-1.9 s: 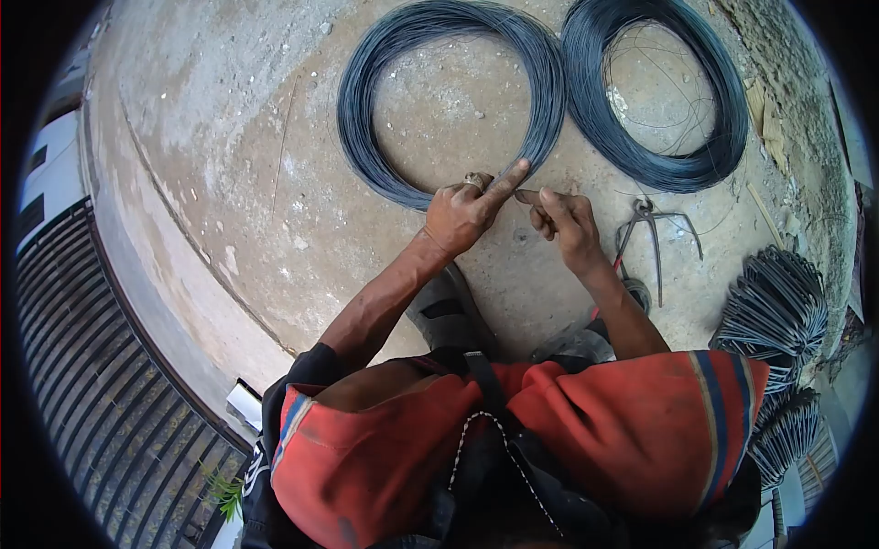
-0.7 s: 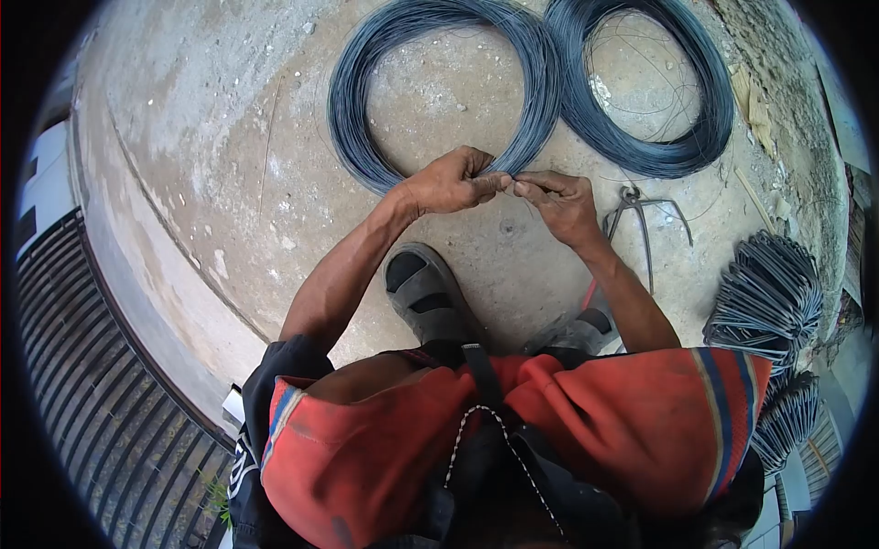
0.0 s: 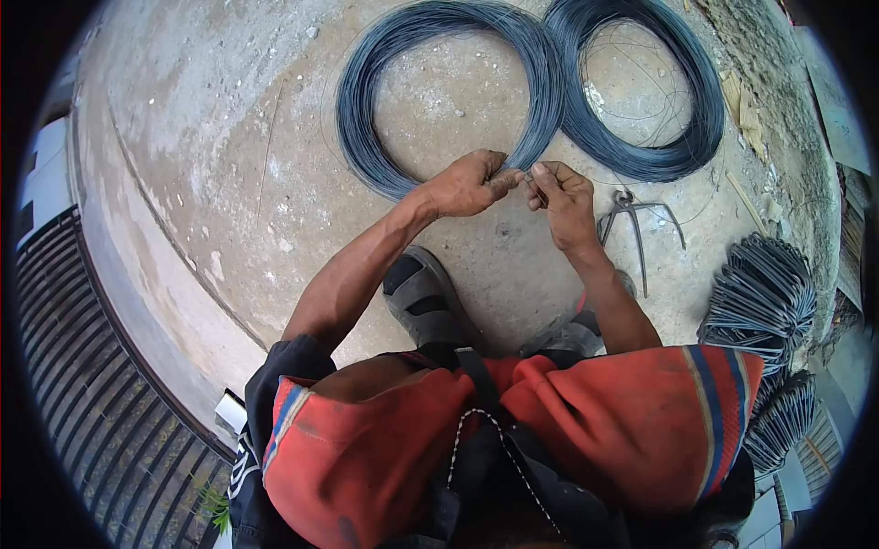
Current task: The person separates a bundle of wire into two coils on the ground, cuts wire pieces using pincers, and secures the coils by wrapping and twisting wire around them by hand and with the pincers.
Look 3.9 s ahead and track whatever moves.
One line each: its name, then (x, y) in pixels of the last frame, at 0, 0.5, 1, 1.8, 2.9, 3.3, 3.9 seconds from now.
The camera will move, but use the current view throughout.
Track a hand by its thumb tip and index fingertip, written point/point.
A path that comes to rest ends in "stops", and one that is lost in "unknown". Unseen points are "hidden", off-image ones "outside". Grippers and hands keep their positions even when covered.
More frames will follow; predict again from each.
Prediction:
round coil of blue-grey wire: (450, 103) (447, 103) (445, 98) (449, 96) (380, 144) stops
left hand: (523, 177)/(503, 192) (519, 181)/(495, 194) (518, 178)/(494, 189) (521, 180)/(499, 184) (333, 236)/(341, 207) (474, 138)/(454, 70) (346, 125)/(351, 113)
right hand: (533, 169)/(527, 177) (525, 200)/(530, 178) (528, 187)/(529, 185) (521, 183)/(512, 202) (531, 110)/(521, 103) (518, 137)/(514, 113) (732, 103)/(713, 83)

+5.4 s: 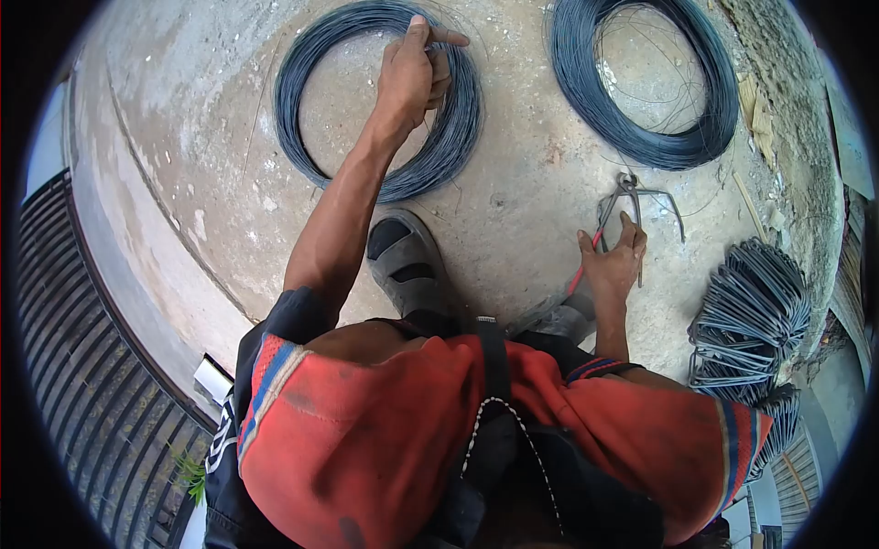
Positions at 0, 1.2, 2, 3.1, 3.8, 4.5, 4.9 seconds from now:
steel pincers with one red handle: (618, 220) (624, 205) (515, 135) (499, 170) (517, 166) (509, 187) (488, 168)
left hand: (417, 22)/(460, 42) (405, 43)/(436, 57) (403, 27)/(435, 45) (340, 15)/(375, 19) (344, 16)/(389, 33) (363, 18)/(401, 30) unknown
right hand: (586, 236)/(623, 215) (628, 214)/(616, 207) (541, 159)/(533, 126) (493, 185)/(514, 185) (516, 185)/(513, 175) (507, 207)/(493, 197) (503, 185)/(488, 155)

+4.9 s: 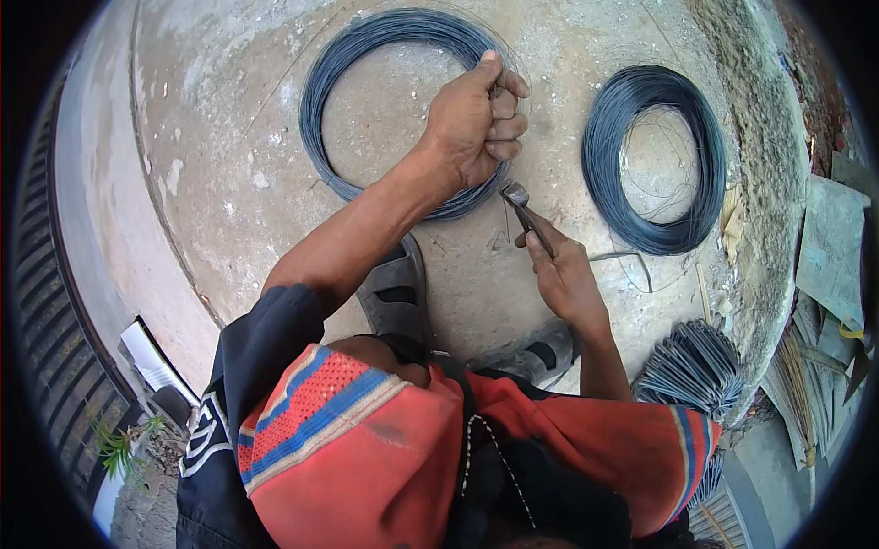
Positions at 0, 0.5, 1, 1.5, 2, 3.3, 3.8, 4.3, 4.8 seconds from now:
round coil of blue-grey wire: (409, 114) (409, 114) (409, 114) (409, 114) (409, 114) (414, 103) (424, 127) (410, 146) (408, 151)
steel pincers with one red handle: (534, 228) (530, 228) (521, 203) (574, 181) (575, 277) (605, 272) stops
short thin piece of tie wire: hidden hidden hidden hidden (538, 305) (556, 267) (594, 238) hidden hidden
right hand: (531, 242)/(521, 210) (519, 235)/(522, 247) (517, 207)/(545, 229) (563, 186)/(584, 221) (579, 269)/(558, 296) (573, 278)/(567, 268) (597, 243)/(593, 242) (496, 168)/(507, 185) (494, 169)/(496, 188)

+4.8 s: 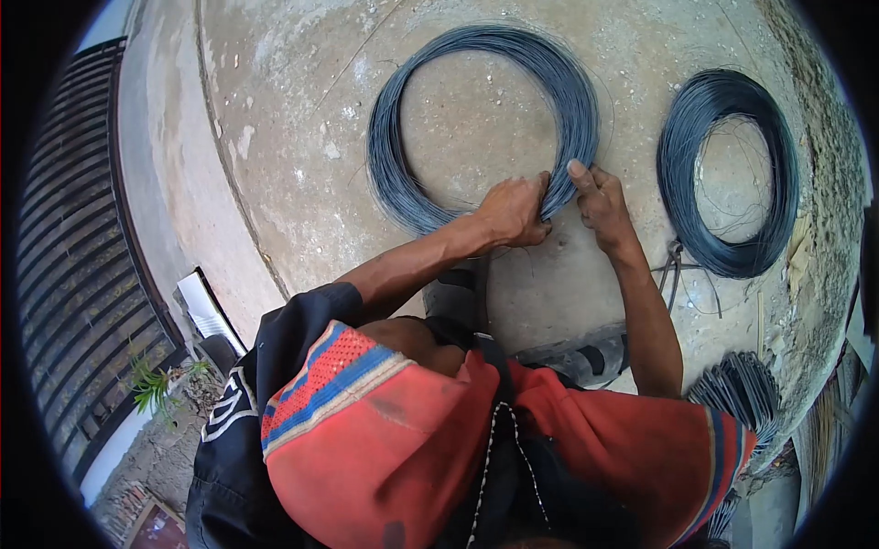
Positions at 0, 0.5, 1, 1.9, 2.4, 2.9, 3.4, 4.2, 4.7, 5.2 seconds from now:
round coil of blue-grey wire: (482, 135) (485, 133) (498, 123) (525, 102) (528, 99) (531, 106) (528, 109) (521, 108) (518, 118) (502, 136)
left hand: (542, 223)/(539, 192) (509, 238)/(511, 216) (484, 225)/(497, 197) (560, 220)/(551, 201) (552, 236)/(556, 200) (575, 226)/(563, 206) (587, 208)/(566, 187) (548, 229)/(548, 205) (534, 238)/(529, 211) (534, 272)/(538, 237)
right hand: (566, 162)/(567, 182) (554, 164)/(558, 187) (567, 151)/(556, 172) (620, 204)/(619, 185) (635, 195)/(617, 192) (642, 169)/(621, 171) (555, 229)/(537, 228) (618, 200)/(606, 182) (556, 190)/(556, 198) (577, 152)/(570, 158)

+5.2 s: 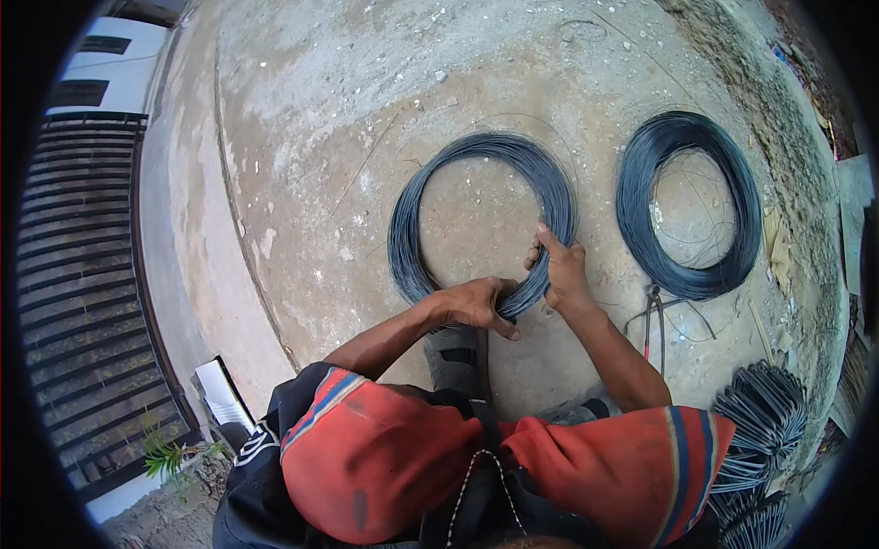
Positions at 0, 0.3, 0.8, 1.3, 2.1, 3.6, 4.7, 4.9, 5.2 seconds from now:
round coil of blue-grey wire: (482, 228) (470, 241) (470, 254) (478, 248) (480, 241) (485, 203) stops
left hand: (519, 332)/(520, 305) (516, 331)/(510, 322) (517, 343)/(507, 292) (527, 323)/(519, 293) (539, 318)/(533, 311) (580, 191)/(565, 213) (587, 190)/(564, 201) (587, 203)/(569, 216) (584, 196)/(566, 208)
right hand: (538, 228)/(534, 235) (577, 185)/(581, 185) (521, 220)/(540, 194) (551, 246)/(581, 220) (567, 276)/(559, 268) (563, 305)/(544, 317) (504, 333)/(520, 317) (577, 299)/(565, 277) (638, 257)/(584, 242)

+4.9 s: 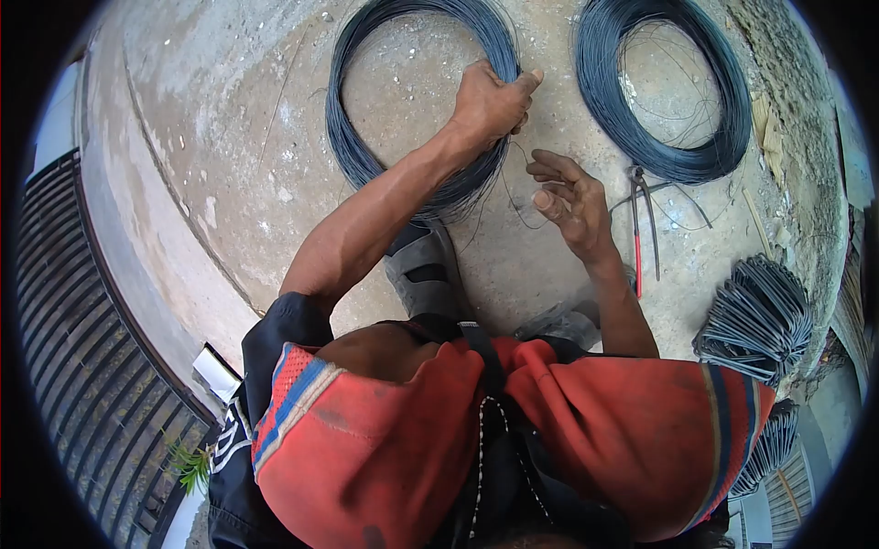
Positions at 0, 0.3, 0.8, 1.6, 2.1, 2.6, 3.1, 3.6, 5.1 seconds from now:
round coil of blue-grey wire: (423, 104) (416, 97) (420, 88) (382, 114) (372, 132) (407, 121) (410, 111) (410, 109) (421, 114)
short thin piece of tie wire: (548, 182) (548, 182) (548, 182) (548, 182) (548, 182) (548, 182) (556, 183) (456, 152) (498, 164)
left hand: (540, 73)/(519, 91) (534, 64)/(513, 81) (541, 108)/(496, 92) (461, 198)/(429, 197) (401, 220)/(398, 202) (430, 212)/(421, 184) (450, 197)/(430, 166) (448, 205)/(444, 154) (451, 214)/(469, 165)
right hand: (546, 189)/(529, 165) (617, 130)/(544, 121) (435, 156)/(443, 140) (444, 119)/(447, 104) (450, 153)/(466, 147) (570, 183)/(573, 144) (570, 192)/(574, 187) (482, 177)/(484, 180) (520, 164)/(529, 162)

